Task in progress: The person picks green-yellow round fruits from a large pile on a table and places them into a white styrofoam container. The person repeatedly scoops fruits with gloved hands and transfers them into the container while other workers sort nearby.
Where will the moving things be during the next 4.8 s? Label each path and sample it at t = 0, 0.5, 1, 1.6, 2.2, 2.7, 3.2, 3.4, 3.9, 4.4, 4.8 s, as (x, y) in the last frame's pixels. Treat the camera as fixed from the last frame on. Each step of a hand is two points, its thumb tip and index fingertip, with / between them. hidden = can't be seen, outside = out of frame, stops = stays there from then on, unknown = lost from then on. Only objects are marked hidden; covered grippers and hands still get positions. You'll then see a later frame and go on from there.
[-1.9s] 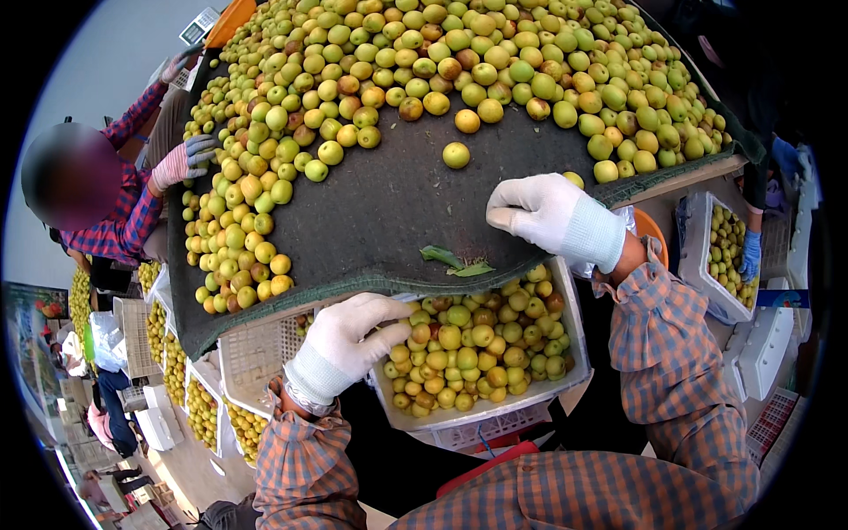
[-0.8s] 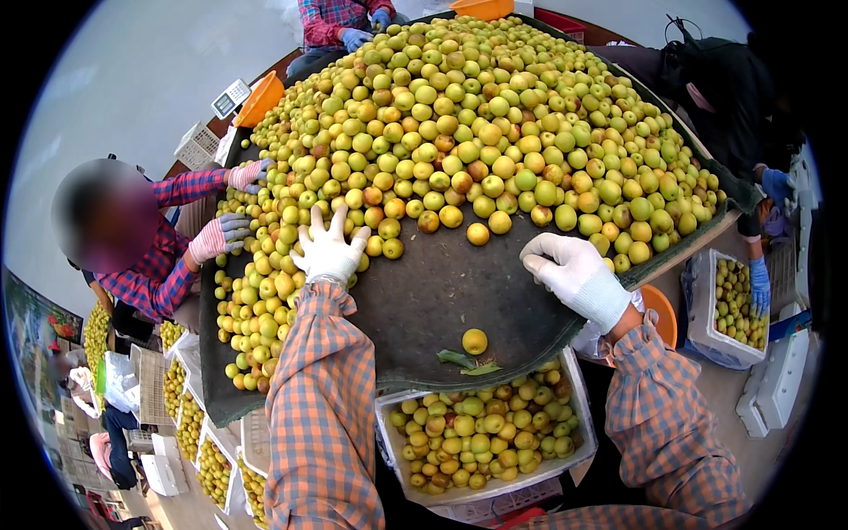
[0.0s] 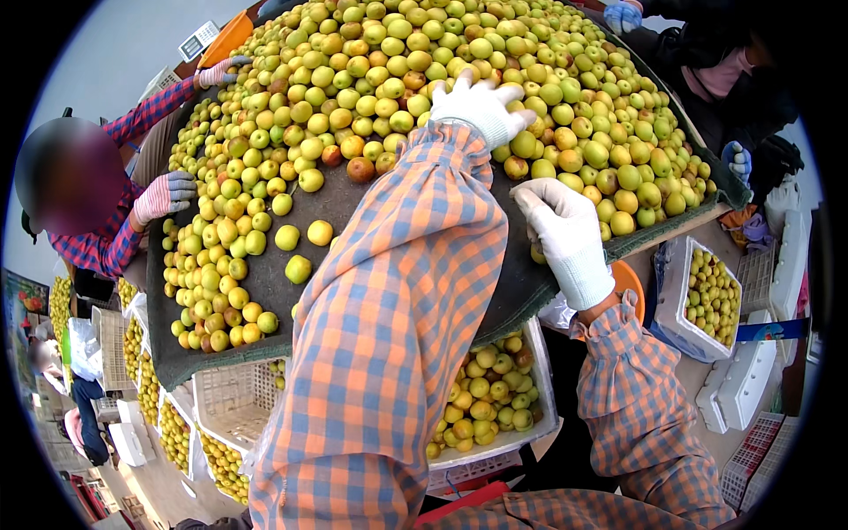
bruised yellow fruit: hidden hidden hidden hidden (472, 143) (484, 216) (503, 212) (534, 205) hidden hidden hidden
bunch of green-yellow fruits: hidden (417, 237) (408, 270) (408, 270) (408, 270) (408, 270) (408, 270) (408, 270) (408, 270) (408, 270) (418, 284)
left hand: (531, 118)/(517, 91) (455, 277)/(463, 241) (299, 273)/(289, 248) (313, 277)/(299, 254) (317, 274)/(299, 256) (316, 275)/(299, 259) (304, 274)/(297, 268) (305, 275)/(303, 271) (314, 280)/(307, 261) (299, 263)/(300, 256) (342, 235)/(363, 241)
right hand: (519, 193)/(512, 200) (524, 180)/(516, 188) (554, 188)/(564, 145) (513, 174)/(520, 168) (478, 153)/(477, 131) (515, 189)/(468, 201) (505, 215)/(492, 201) (524, 210)/(523, 194) (517, 209)/(522, 180) (507, 218)/(512, 195) (464, 227)/(470, 223)

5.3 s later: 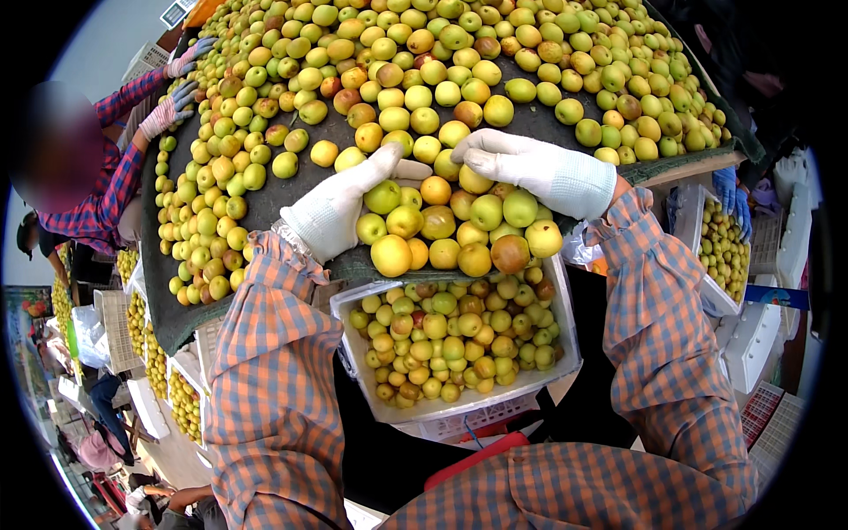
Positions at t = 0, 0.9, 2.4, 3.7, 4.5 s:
bunch of green-yellow fruits: (448, 216) (436, 246) hidden hidden hidden
left hand: (394, 141)/(428, 176) (428, 283)/(430, 222) (467, 129)/(451, 87) (345, 212)/(338, 202) (344, 204)/(333, 198)
right hand: (467, 161)/(455, 162) (446, 227)/(436, 224) (500, 146)/(502, 150) (489, 158)/(472, 143) (494, 199)/(484, 185)

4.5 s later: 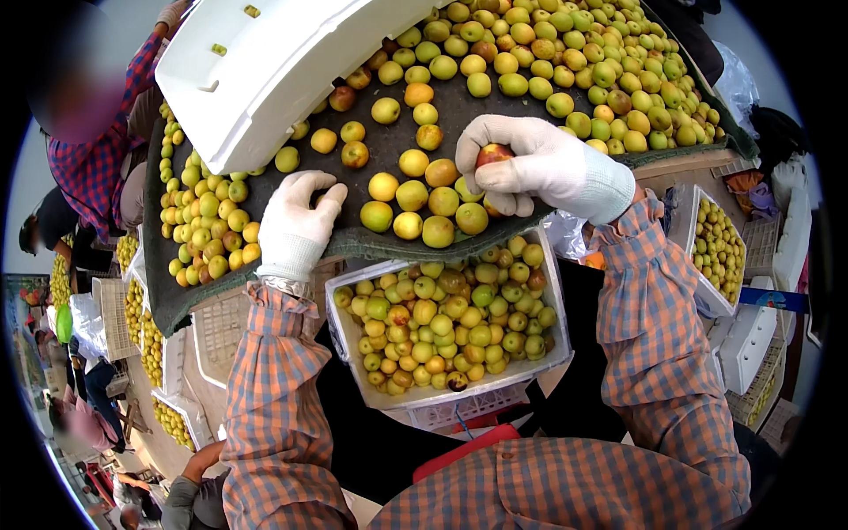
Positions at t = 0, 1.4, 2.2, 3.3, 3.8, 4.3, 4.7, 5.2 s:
bunch of green-yellow fruits: (427, 200) (427, 200) (427, 200) (427, 200) (435, 209) (423, 174) (425, 167) (410, 286)
left hand: (341, 190)/(330, 184) (457, 309)/(450, 282) (364, 358)/(393, 345) (347, 221)/(318, 162) (419, 256)/(419, 156) (430, 201)/(418, 140) (430, 180)/(425, 139) (428, 313)/(400, 246)
right hand: (479, 179)/(472, 169) (477, 294)/(470, 273) (526, 275)/(509, 249) (520, 190)/(508, 145) (484, 241)/(440, 157) (450, 219)/(428, 148) (445, 204)/(424, 153) (444, 314)/(407, 269)

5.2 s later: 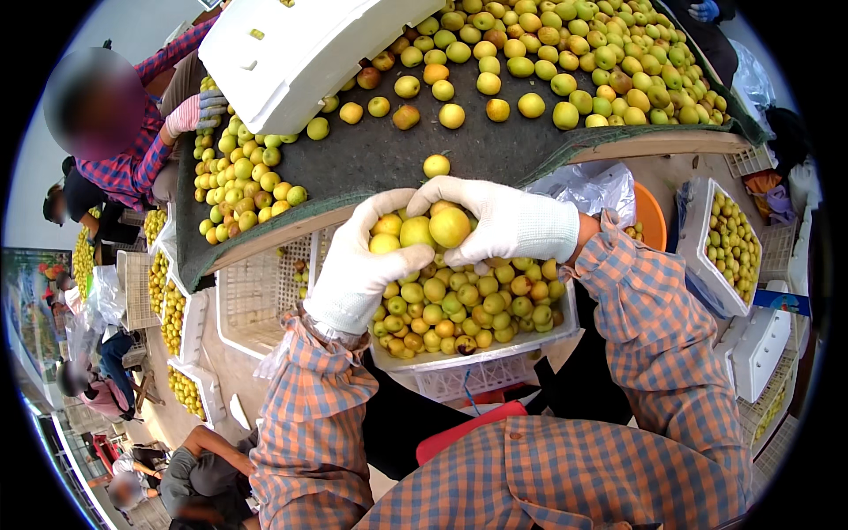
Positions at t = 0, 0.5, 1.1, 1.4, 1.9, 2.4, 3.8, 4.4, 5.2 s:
bunch of green-yellow fruits: (420, 231) (449, 270) hidden hidden hidden hidden hidden hidden hidden
handful of green-yellow fruits: (444, 106) (444, 106) (444, 106) (477, 101) (455, 130) (451, 122) (435, 288) hidden hidden
left hand: (434, 254)/(414, 200) (438, 295)/(439, 262) (431, 140)/(409, 71) (453, 142)/(451, 69) (442, 167)/(445, 104) (461, 151)/(451, 98) (409, 309)/(398, 275) (428, 291)/(426, 265) (408, 235)/(399, 220)
right hand: (450, 259)/(419, 219) (490, 288)/(464, 267) (539, 141)/(537, 80) (507, 145)/(503, 76) (487, 160)/(478, 104) (471, 148)/(461, 101) (470, 285)/(453, 255) (456, 284)/(454, 254) (501, 234)/(508, 207)

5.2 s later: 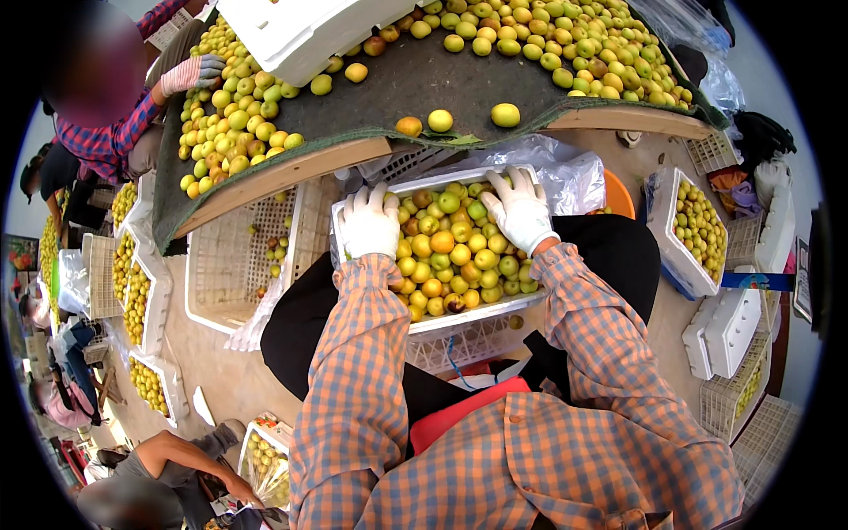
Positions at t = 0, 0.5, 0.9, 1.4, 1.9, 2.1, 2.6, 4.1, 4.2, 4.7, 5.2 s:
handful of green-yellow fruits: hidden hidden hidden hidden hidden hidden (429, 96) (414, 110) (417, 106) (428, 66) (450, 213)
left hand: (393, 199)/(385, 185) (457, 237)/(451, 210) (439, 238)/(432, 218) (336, 141)/(334, 125) (321, 125)/(318, 120) (323, 123)/(321, 119) (326, 124)/(322, 114) (395, 130)/(398, 104) (403, 120)/(406, 99) (449, 75)/(444, 59) (459, 213)/(453, 199)
right hand: (485, 200)/(491, 176) (467, 224)/(465, 197) (465, 236)/(464, 206) (510, 91)/(503, 84) (498, 21)/(515, 1) (489, 35)/(495, 14) (508, 71)/(509, 63) (442, 127)/(415, 91) (441, 124)/(418, 88) (441, 96)/(429, 64) (463, 241)/(451, 201)

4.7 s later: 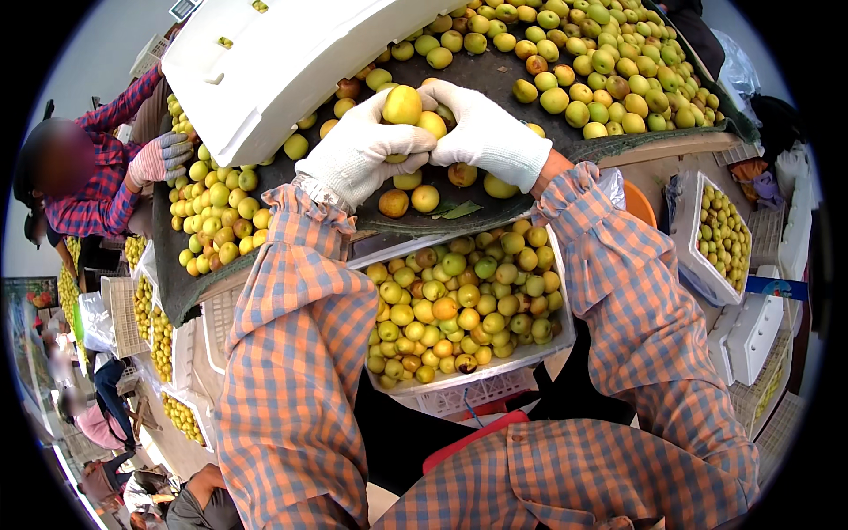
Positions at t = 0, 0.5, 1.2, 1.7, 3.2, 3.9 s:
handful of green-yellow fruits: (411, 119) (453, 295) hidden hidden hidden hidden
few yellow round fruits: hidden hidden hidden hidden (429, 126) (379, 99)
few yellow round fruits: hidden hidden hidden hidden (497, 130) (516, 103)
left hand: (437, 134)/(430, 106) (462, 301)/(455, 276) (409, 155)/(406, 131) (430, 128)/(414, 102) (431, 146)/(444, 105) (407, 115)/(397, 88)
right hand: (432, 155)/(414, 109) (469, 320)/(455, 274) (493, 283)/(483, 250) (607, 41)/(627, 41) (505, 170)/(489, 116) (510, 122)/(498, 110)

